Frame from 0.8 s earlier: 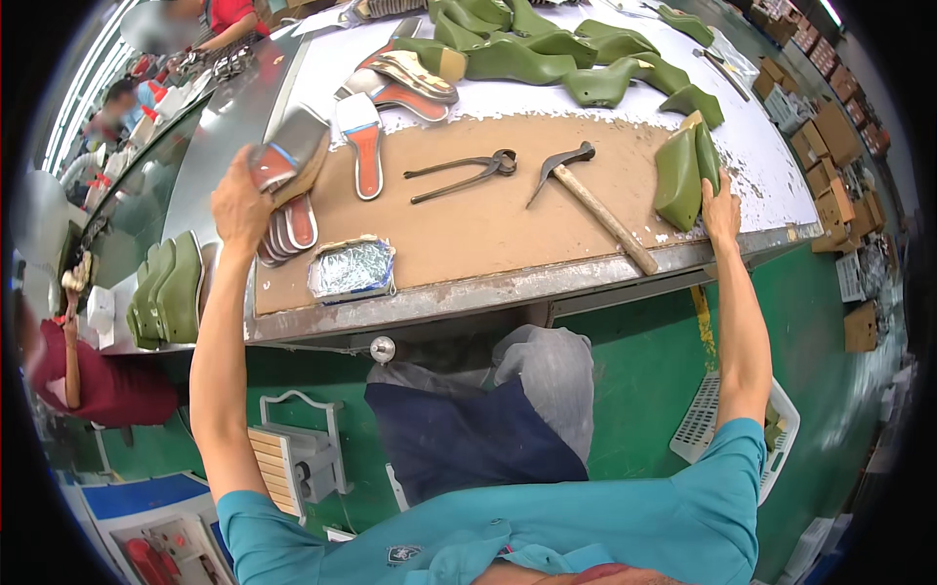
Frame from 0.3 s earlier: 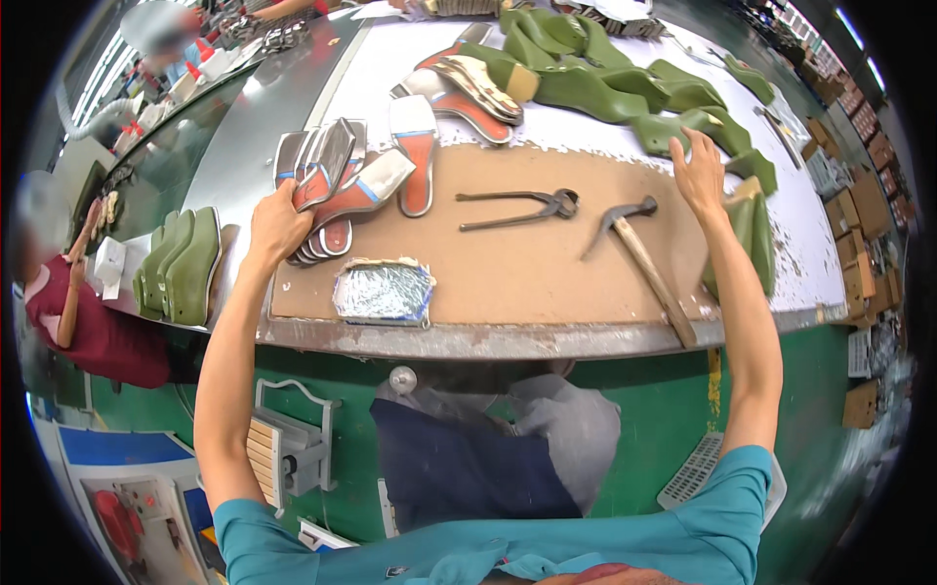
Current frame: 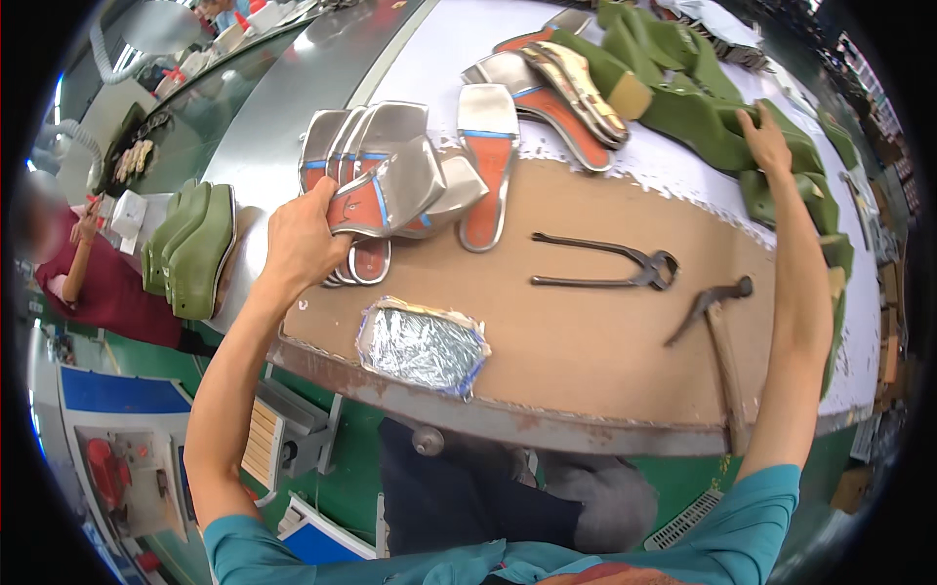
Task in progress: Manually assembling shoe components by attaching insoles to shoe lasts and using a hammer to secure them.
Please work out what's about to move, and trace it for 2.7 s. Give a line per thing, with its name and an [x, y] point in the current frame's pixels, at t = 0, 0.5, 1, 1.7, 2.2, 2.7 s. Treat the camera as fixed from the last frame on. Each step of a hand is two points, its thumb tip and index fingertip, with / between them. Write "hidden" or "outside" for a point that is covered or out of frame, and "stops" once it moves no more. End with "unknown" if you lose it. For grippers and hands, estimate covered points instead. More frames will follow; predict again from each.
orange and silver insole with blue stripe: [387, 193] [396, 180] [366, 179] [291, 248] [299, 262] [330, 250]
green shoe last: [694, 124] [682, 165] [665, 226] stops
green shoe last: [739, 123] [719, 150] [717, 207] stops
green shoe last: [761, 197] [761, 197] [761, 197] [761, 197] [764, 256] [746, 303]
left hand: [345, 222]/[331, 200] [347, 216]/[334, 197] [344, 221]/[319, 200] [304, 281]/[307, 240] [308, 287]/[312, 239] [329, 291]/[327, 238]
right hand: [741, 109]/[757, 103] [719, 140]/[735, 137] [788, 282]/[805, 263] [811, 186]/[816, 161] [800, 208]/[792, 191] [794, 207]/[781, 181]

